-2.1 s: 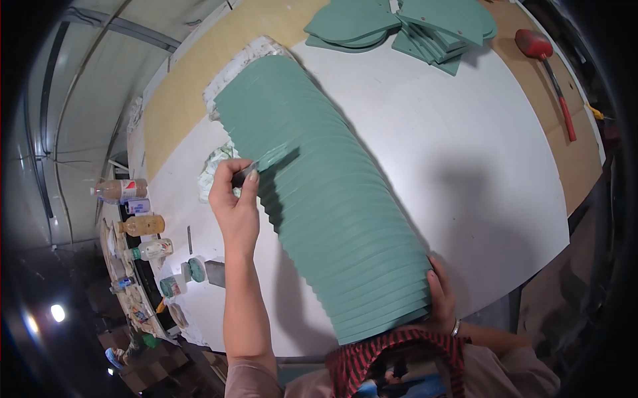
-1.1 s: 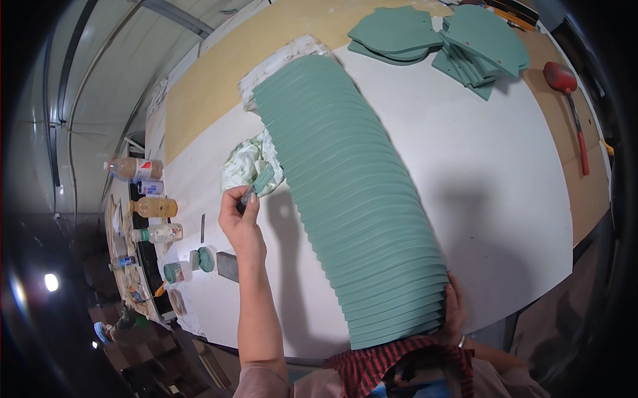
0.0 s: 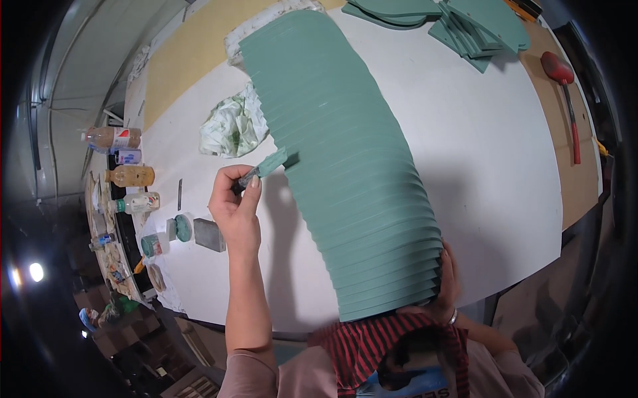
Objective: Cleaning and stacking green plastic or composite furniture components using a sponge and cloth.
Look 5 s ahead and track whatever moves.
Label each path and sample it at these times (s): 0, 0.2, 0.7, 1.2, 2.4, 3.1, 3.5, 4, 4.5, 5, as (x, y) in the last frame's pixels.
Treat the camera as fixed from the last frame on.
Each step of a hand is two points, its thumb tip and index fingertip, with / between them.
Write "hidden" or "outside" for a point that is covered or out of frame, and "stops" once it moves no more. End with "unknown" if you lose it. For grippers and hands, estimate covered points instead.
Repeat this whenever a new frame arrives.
putty knife with green-coated blade: (259, 170) (265, 174) (300, 211) (303, 214) (314, 205) (323, 201) (354, 181) (344, 170) (330, 174) (320, 210)
left hand: (257, 178)/(252, 172) (263, 180)/(256, 174) (294, 212)/(287, 211) (297, 215)/(292, 214) (306, 205)/(300, 204) (315, 202)/(309, 201) (343, 180)/(339, 179) (334, 171)/(330, 169) (322, 174)/(317, 175) (316, 210)/(307, 211)

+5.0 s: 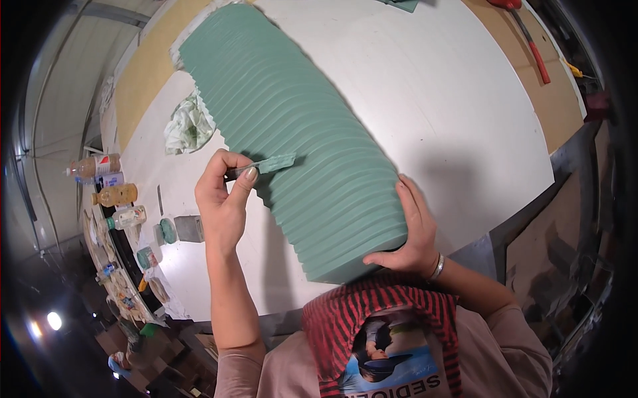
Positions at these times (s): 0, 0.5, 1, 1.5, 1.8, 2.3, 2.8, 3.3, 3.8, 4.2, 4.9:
putty knife with green-coated blade: (259, 167) (242, 193) (259, 222) (266, 224) (266, 227) (265, 224) (285, 253) (278, 241) (248, 182) (258, 160) (247, 159)
left hand: (255, 167)/(248, 170) (239, 194)/(233, 198) (256, 223)/(251, 226) (259, 225)/(255, 229) (258, 227)/(255, 231) (260, 227)/(258, 231) (276, 251)/(276, 255) (271, 242)/(270, 247) (236, 187)/(236, 189) (246, 164)/(245, 164) (237, 165)/(237, 164)

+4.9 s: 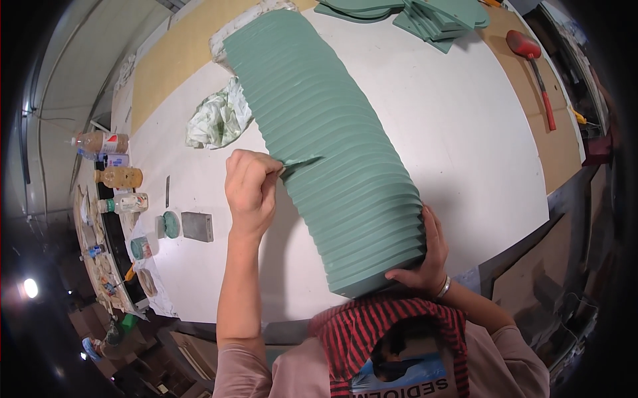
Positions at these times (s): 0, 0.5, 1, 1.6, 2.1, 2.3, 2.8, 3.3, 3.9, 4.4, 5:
putty knife with green-coated blade: (285, 166) (291, 154) (248, 154) (256, 130) (255, 124) (255, 129) (274, 122) (250, 145) (234, 125) (236, 117) (272, 92)
left hand: (272, 170)/(276, 169) (281, 156)/(278, 160) (241, 158)/(239, 162) (250, 131)/(246, 134) (249, 130)/(246, 130) (251, 133)/(248, 133) (267, 126)/(263, 127) (246, 149)/(242, 151) (229, 126)/(228, 130) (233, 122)/(232, 124) (268, 97)/(264, 97)

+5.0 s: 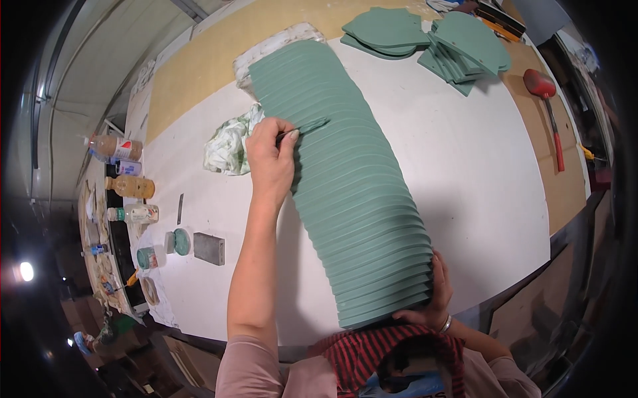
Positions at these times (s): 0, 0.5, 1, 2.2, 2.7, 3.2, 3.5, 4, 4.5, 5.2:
putty knife with green-coated blade: (299, 130) (251, 212) (193, 246) (184, 255) stops
white green-stained cloth: (229, 143) (229, 143) (229, 143) (247, 141) (251, 238) (292, 211) (270, 214) (262, 273) (305, 266) (298, 290)
left hand: (294, 134)/(290, 134) (246, 220)/(245, 218) (193, 247)/(190, 246) (229, 165)/(232, 142) (234, 247)/(251, 243) (275, 229)/(296, 195) (272, 243)/(291, 226) (262, 284)/(279, 272) (293, 306)/(316, 292) (295, 295)/(302, 288)
right hand: (391, 315)/(435, 256) (392, 316)/(437, 256) (411, 299)/(453, 240) (404, 298)/(448, 239) (384, 300)/(420, 237) (383, 297)/(415, 235) (382, 300)/(414, 234) (380, 297)/(411, 234) (382, 296)/(414, 232) (387, 294)/(418, 230)

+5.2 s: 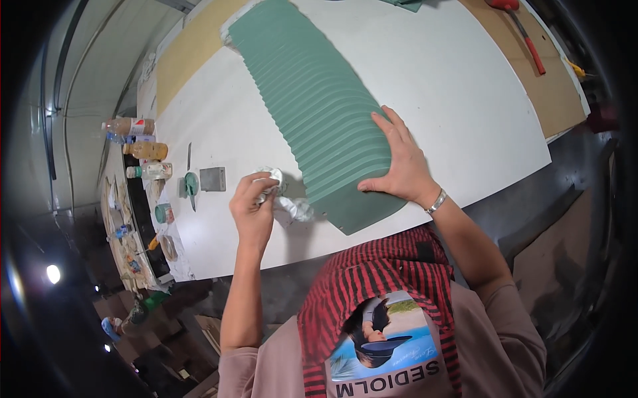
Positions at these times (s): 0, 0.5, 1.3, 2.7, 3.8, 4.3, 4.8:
white green-stained cloth: (280, 193) (298, 156) (290, 174) (283, 137) (271, 130) (261, 85) (229, 97)
left hand: (274, 192)/(277, 180) (313, 171)/(319, 151) (303, 195)/(318, 182) (285, 159)/(296, 137) (270, 140)/(283, 125) (252, 90)/(268, 73) (221, 110)/(230, 87)
right hand: (361, 184)/(374, 114) (358, 195)/(357, 158) (358, 198)/(357, 161) (358, 202)/(356, 152) (352, 208)/(354, 146) (352, 211)/(357, 150) (341, 207)/(353, 152)

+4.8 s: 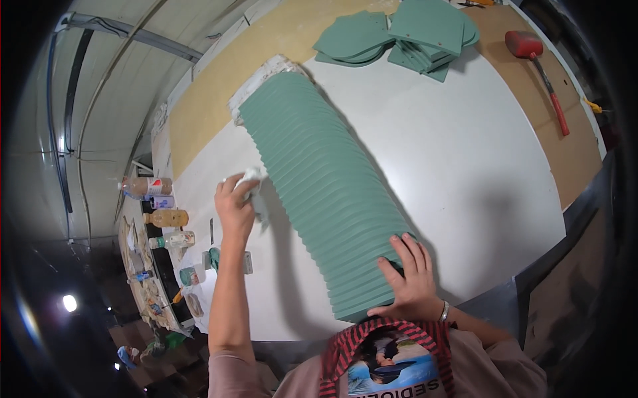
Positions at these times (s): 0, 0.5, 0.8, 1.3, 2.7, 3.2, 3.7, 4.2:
white green-stained cloth: (253, 187) (284, 143) (254, 182) (275, 171) (235, 162) (240, 137) (248, 114) (238, 139)
left hand: (246, 201)/(253, 177) (286, 164)/(304, 144) (248, 196)/(261, 180) (270, 194)/(284, 172) (229, 172)/(235, 155) (228, 146)/(234, 130) (249, 117)/(251, 109) (223, 123)/(220, 123)
right hand: (368, 313)/(381, 262) (367, 311)/(383, 262) (367, 311)/(383, 262) (369, 313)/(384, 262) (397, 278)/(390, 261) (396, 274)/(390, 265) stops

